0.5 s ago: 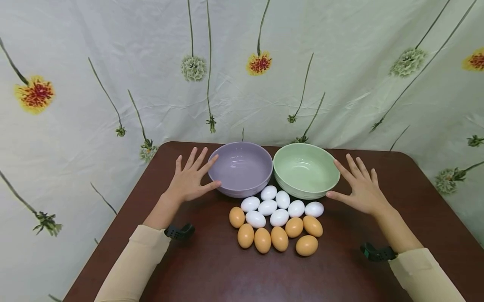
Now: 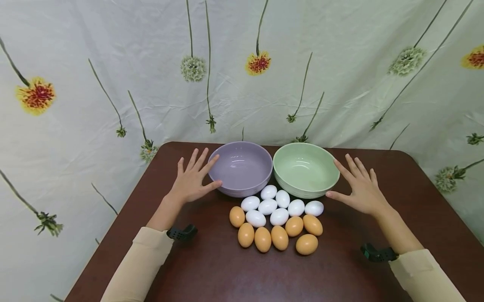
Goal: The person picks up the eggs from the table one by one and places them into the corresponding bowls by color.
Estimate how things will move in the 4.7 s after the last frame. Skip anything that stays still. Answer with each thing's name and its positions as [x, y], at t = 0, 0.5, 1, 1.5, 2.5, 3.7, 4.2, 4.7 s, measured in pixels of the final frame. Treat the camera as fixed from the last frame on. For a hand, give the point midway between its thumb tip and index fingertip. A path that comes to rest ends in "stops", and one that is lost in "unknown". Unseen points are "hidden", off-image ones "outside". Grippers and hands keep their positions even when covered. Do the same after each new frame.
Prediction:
brown egg: [306, 244] [306, 244] [306, 244] [306, 244] [306, 245] [304, 245] [301, 237] [298, 223]
right hand: [321, 176] [320, 193] [312, 220] [306, 238] [298, 245] [295, 246] [292, 237] [289, 222]

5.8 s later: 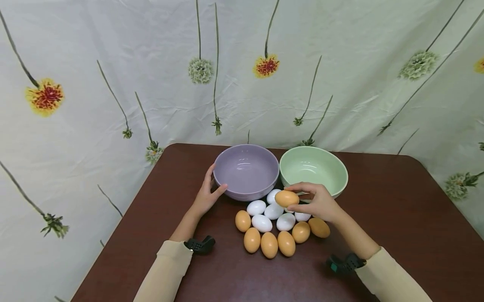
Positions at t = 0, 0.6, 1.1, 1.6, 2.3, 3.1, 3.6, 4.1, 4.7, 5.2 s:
brown egg: [287, 199] [274, 186] [265, 177] [252, 173] [240, 168] [243, 176] [243, 178] [244, 179] stops
right hand: [277, 199] [264, 186] [254, 177] [243, 174] [229, 168] [231, 175] [232, 177] [232, 177] [231, 172] [232, 166]

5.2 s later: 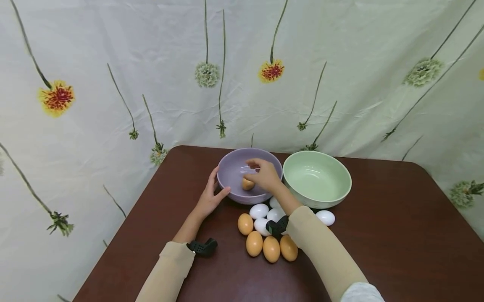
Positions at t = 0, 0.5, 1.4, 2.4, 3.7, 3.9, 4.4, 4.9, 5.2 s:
right hand: [236, 168] [245, 173] [276, 187] [308, 210] [317, 229] [317, 230] [313, 234] stops

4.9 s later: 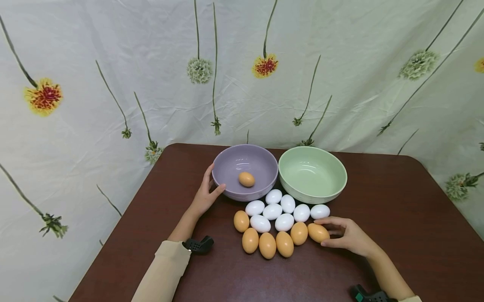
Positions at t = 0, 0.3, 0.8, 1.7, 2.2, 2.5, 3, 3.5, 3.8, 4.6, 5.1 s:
brown egg: [318, 233] [319, 233] [320, 231] [313, 213] [326, 239] stops
brown egg: [299, 233] [299, 233] [299, 233] [299, 233] [299, 233] [299, 233] [299, 233] [299, 233] [299, 233] [352, 295] [353, 294]
right hand: [308, 231] [308, 231] [310, 229] [306, 213] [300, 207] [296, 212] [298, 212] [301, 213] [307, 218] [329, 271] [333, 296]

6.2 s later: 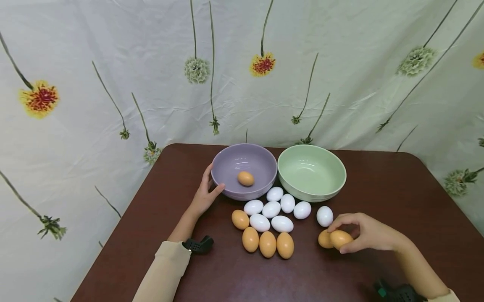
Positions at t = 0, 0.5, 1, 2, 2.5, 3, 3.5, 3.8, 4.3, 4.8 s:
brown egg: [341, 240] [329, 216] [317, 201] [283, 174] [269, 171] [257, 165] [250, 162] [249, 164] [247, 175] [246, 177]
right hand: [324, 241] [313, 216] [301, 200] [271, 170] [257, 166] [245, 161] [237, 158] [237, 161] [238, 175] [236, 167]

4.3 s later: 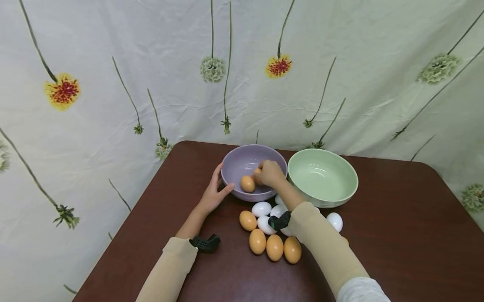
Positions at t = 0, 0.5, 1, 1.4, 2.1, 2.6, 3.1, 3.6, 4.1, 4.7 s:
right hand: [247, 176] [246, 167] [245, 158] [254, 159] [282, 167] [303, 189] [325, 216] [332, 233] [330, 242] [331, 243]

